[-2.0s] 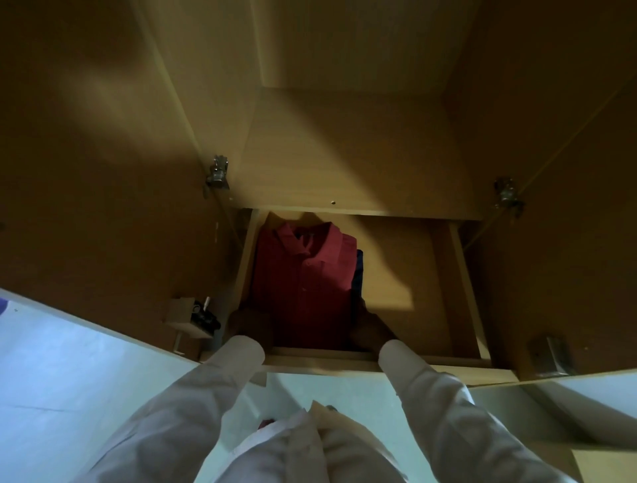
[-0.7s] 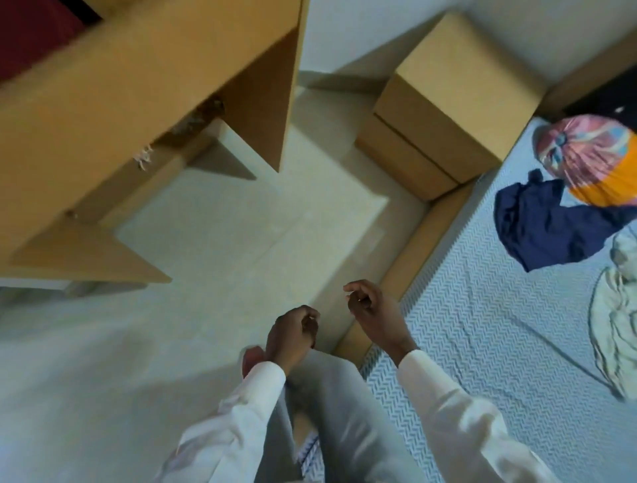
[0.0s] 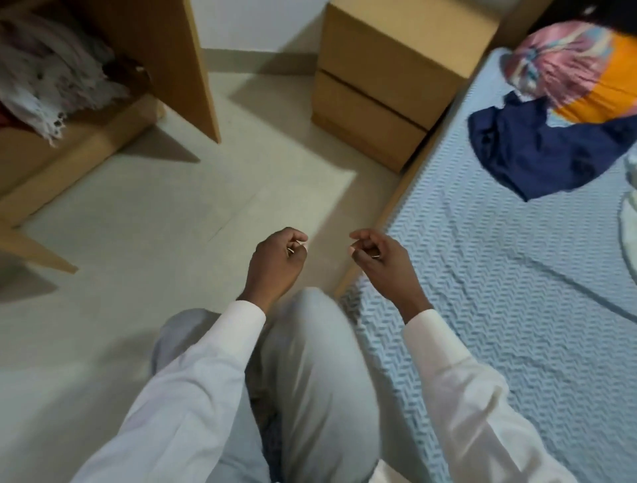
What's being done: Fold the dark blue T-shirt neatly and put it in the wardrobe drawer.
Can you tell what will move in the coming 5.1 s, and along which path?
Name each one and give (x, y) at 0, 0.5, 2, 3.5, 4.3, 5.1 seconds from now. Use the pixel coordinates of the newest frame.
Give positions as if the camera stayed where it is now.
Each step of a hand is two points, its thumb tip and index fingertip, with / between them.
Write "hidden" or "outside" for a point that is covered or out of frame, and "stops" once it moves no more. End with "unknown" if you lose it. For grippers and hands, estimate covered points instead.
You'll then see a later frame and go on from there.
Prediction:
dark blue T-shirt: (542, 151) (542, 151) (463, 284) (506, 284) (491, 301) (497, 291)
left hand: (302, 249)/(308, 243) (447, 282)/(450, 238) (423, 314)/(424, 283) (432, 285)/(410, 309) (401, 293)/(404, 301) (409, 297)/(412, 293)
right hand: (352, 250)/(350, 240) (494, 247)/(502, 228) (443, 312)/(452, 308) (542, 370)/(543, 376) (555, 431)/(545, 421) outside

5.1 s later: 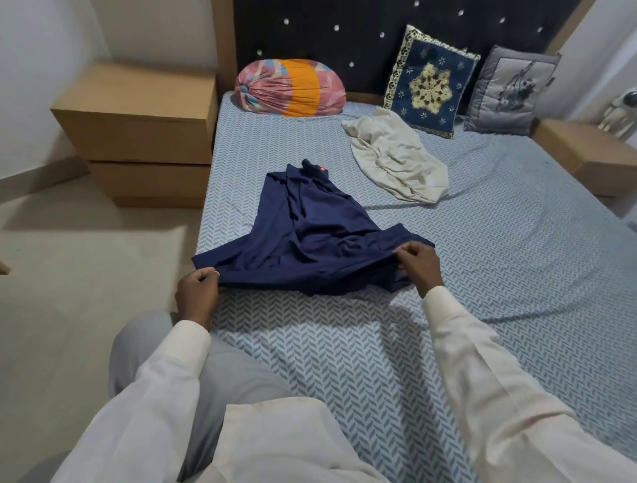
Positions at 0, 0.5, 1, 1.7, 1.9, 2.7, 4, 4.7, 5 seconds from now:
dark blue T-shirt: (311, 239) (348, 265) (352, 260) (329, 258) (340, 238) (341, 262) (329, 263) (320, 256) (324, 268)
left hand: (217, 274)/(222, 271) (316, 325)/(322, 324) (292, 329)/(295, 321) (267, 271)/(272, 257) (235, 212)/(241, 208) (247, 278)/(255, 275) (240, 272)/(243, 278) (197, 230)/(205, 224) (197, 266)/(205, 259)
right hand: (398, 255)/(397, 260) (407, 242)/(406, 235) (297, 278)/(308, 275) (344, 282)/(333, 278) (364, 237)/(360, 244) (286, 286)/(283, 267) (261, 274)/(260, 282) (399, 277)/(400, 268) (430, 286)/(431, 281)

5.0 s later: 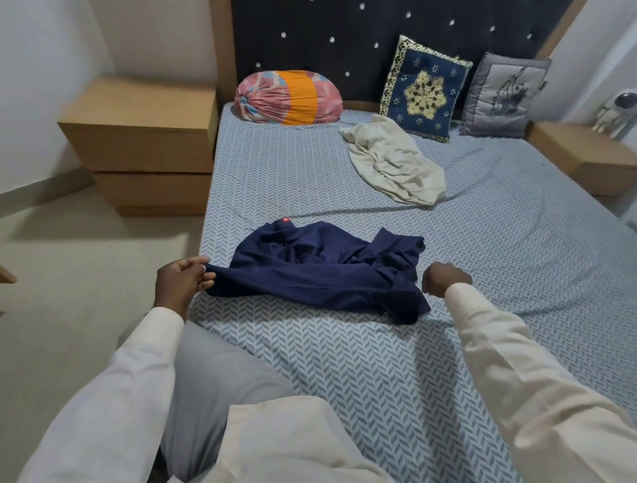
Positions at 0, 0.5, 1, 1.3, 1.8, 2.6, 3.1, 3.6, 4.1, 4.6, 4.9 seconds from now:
dark blue T-shirt: (323, 269) (316, 268) (324, 267) (336, 163) (326, 71) (318, 230) (315, 277) (316, 277) (322, 279) stops
left hand: (200, 269)/(207, 262) (199, 278)/(206, 265) (226, 301)/(222, 300) (257, 86)/(264, 81) (219, 57)/(224, 43) (233, 298)/(235, 291) (227, 345)/(230, 329) (315, 339)/(316, 301) (304, 357)/(305, 307) (307, 353)/(269, 306) (326, 296)/(307, 269)
right hand: (429, 284)/(430, 280) (372, 294)/(367, 288) (387, 299)/(393, 289) (398, 120)/(391, 118) (419, 94)/(413, 87) (418, 285)/(415, 270) (419, 338)/(414, 333) (424, 331)/(421, 336) (473, 360)/(477, 359) (453, 319)/(457, 322) (458, 297)/(461, 301)

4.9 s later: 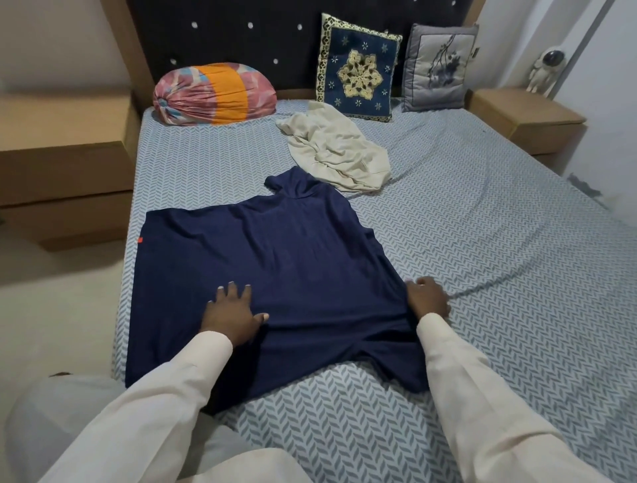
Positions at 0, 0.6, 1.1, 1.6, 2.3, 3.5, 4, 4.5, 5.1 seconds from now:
dark blue T-shirt: (271, 289) (282, 285) (282, 287) (272, 281) (250, 271) (268, 279) (270, 287) stops
left hand: (267, 310)/(245, 283) (277, 274)/(259, 247) (278, 272)/(259, 234) (277, 269)/(257, 232) (163, 214)/(165, 205) (201, 286)/(186, 265) (226, 384)/(217, 347) (221, 421)/(214, 385) (252, 328)/(236, 297)
right hand: (409, 284)/(414, 287) (389, 235)/(392, 242) (372, 203)/(372, 208) (296, 217)/(295, 210) (281, 198)/(274, 197) (286, 281)/(287, 269) (356, 353)/(358, 335) (400, 376)/(405, 361) (420, 316)/(430, 311)

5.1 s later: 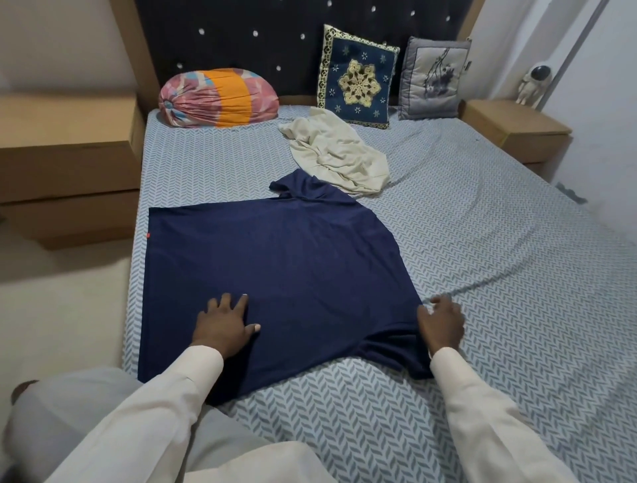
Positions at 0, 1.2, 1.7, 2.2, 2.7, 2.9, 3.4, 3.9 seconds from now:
left hand: (260, 321)/(244, 291) (263, 269)/(247, 227) (261, 268)/(239, 228) (284, 330)/(277, 313) (230, 402)/(240, 357) (216, 402)/(219, 365) (202, 392)/(202, 376) (178, 397)/(184, 387)
right hand: (421, 311)/(430, 306) (342, 209)/(350, 204) (335, 225)/(341, 217) (405, 306)/(423, 314) (418, 325)/(422, 317) (443, 333)/(451, 326) (363, 362)/(362, 354) (355, 361)/(354, 353)

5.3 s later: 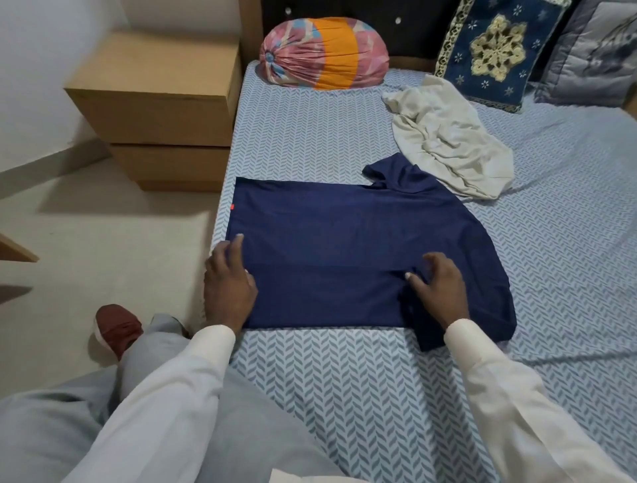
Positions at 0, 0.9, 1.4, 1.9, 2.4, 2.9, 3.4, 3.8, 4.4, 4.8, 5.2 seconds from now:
left hand: (243, 275)/(238, 240) (366, 334)/(354, 290) (367, 334)/(355, 290) (364, 333)/(354, 290) (363, 333)/(352, 290) (366, 333)/(352, 289) (367, 334)/(354, 290) (367, 334)/(355, 290) (361, 331)/(349, 297) (362, 332)/(353, 290) (362, 333)/(353, 290)
right hand: (407, 277)/(423, 264) (497, 303)/(501, 283) (438, 259)/(453, 268) (450, 250)/(459, 244) (436, 234)/(431, 221) (497, 322)/(505, 313) (504, 309)/(500, 299) (447, 283)/(447, 275) (401, 252)/(408, 249) (400, 264)/(395, 258) (417, 256)/(423, 239)

